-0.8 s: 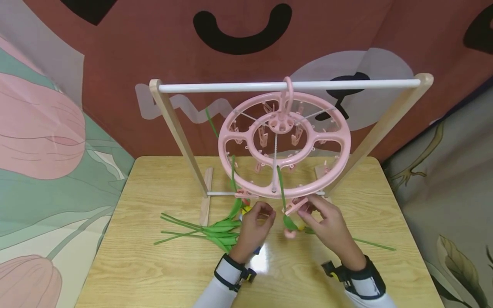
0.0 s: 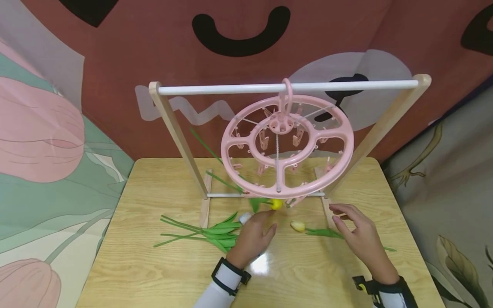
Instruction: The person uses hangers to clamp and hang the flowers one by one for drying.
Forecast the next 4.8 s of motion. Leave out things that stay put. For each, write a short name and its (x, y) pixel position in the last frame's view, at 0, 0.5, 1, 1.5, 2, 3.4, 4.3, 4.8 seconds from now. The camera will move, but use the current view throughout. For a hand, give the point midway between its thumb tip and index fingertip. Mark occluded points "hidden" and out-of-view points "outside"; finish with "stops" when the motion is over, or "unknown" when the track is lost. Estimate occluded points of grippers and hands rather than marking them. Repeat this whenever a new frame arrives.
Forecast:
pale yellow tulip: (324, 233) (324, 233) (324, 233) (324, 233) (325, 230) (311, 215) (290, 218) (288, 220)
left hand: (279, 218) (286, 225) (296, 226) (306, 230) (313, 228) (294, 218) stops
right hand: (335, 213) (352, 219) (356, 237) (352, 240) (345, 233) (345, 223) (332, 162) (328, 164)

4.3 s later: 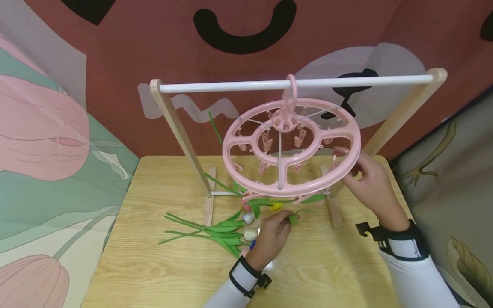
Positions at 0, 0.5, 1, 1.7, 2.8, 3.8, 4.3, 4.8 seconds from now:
pink round clip hanger: (290, 145) (291, 146) (284, 146) (277, 146) (275, 144) (284, 144) (290, 144) (289, 144)
pale yellow tulip: (294, 218) (293, 219) (292, 219) (286, 210) (291, 211) (295, 209) (296, 206) (303, 206)
left hand: (296, 220) (298, 221) (299, 221) (298, 214) (300, 207) (292, 213) (279, 225) (243, 225)
right hand: (338, 161) (334, 163) (325, 179) (310, 196) (298, 202) (306, 198) (321, 198) (304, 229)

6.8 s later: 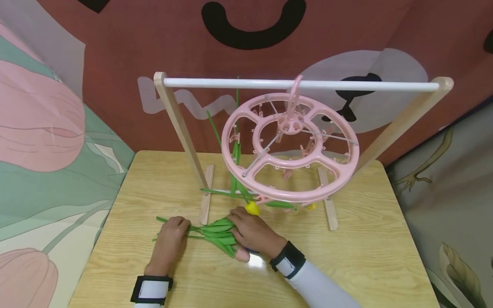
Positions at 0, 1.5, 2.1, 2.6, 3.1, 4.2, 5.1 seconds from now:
cream white tulip: (218, 229) (223, 224) (229, 214) (231, 216) (232, 217) (233, 219) (243, 224)
left hand: (189, 227) (195, 220) (215, 217) (235, 217) (238, 218) (243, 225) (254, 230)
right hand: (231, 224) (238, 226) (248, 223) (249, 225) (253, 230) (345, 177) (339, 164)

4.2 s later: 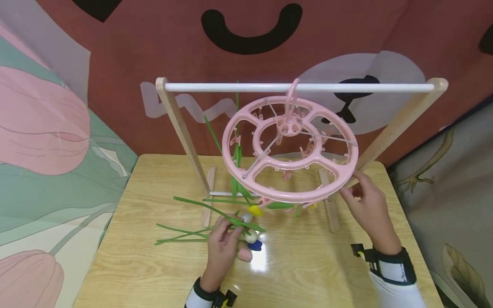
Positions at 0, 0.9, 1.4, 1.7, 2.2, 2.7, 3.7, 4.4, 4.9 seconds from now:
pink round clip hanger: (290, 147) (291, 147) (288, 149) (285, 149) (283, 150) (280, 149) (278, 148) (281, 149) (284, 151)
cream white tulip: (233, 220) (243, 224) (246, 226) (247, 228) (254, 228) (271, 220) (279, 215) (287, 215) (296, 216)
left hand: (244, 226) (254, 232) (257, 236) (259, 237) (269, 237) (282, 225) (289, 215) (283, 218) (259, 227)
right hand: (345, 178) (339, 165) (338, 177) (331, 185) (318, 199) (306, 206) (295, 209) (298, 207) (309, 219)

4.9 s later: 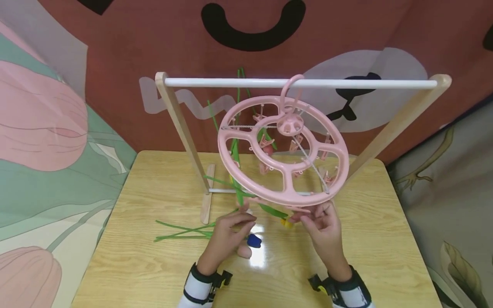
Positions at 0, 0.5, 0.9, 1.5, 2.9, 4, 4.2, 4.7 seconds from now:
dark blue tulip: (235, 238) (235, 238) (235, 238) (235, 238) (225, 230) (235, 226) (237, 228) (243, 227)
left hand: (258, 224) (235, 223) (216, 225) (197, 230) (196, 229) (238, 232) (242, 227) (248, 228)
right hand: (308, 216) (279, 234) (259, 235) (242, 225) (236, 229) (258, 232) (259, 232) (261, 235)

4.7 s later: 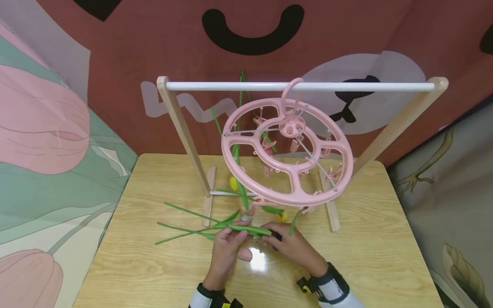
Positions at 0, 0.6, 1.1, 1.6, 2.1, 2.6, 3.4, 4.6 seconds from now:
pink round clip hanger: (287, 149) (287, 149) (287, 149) (288, 149) (288, 152) (285, 156) (282, 154) (270, 156)
dark blue tulip: (243, 228) (245, 230) (251, 236) (258, 241) (264, 245) (265, 244) (282, 225) (292, 219)
left hand: (249, 229) (254, 232) (263, 238) (272, 243) (277, 247) (278, 247) (288, 228) (291, 214)
right hand: (262, 236) (293, 233) (346, 184) (333, 167) (331, 178) (324, 195) (307, 208) (294, 216)

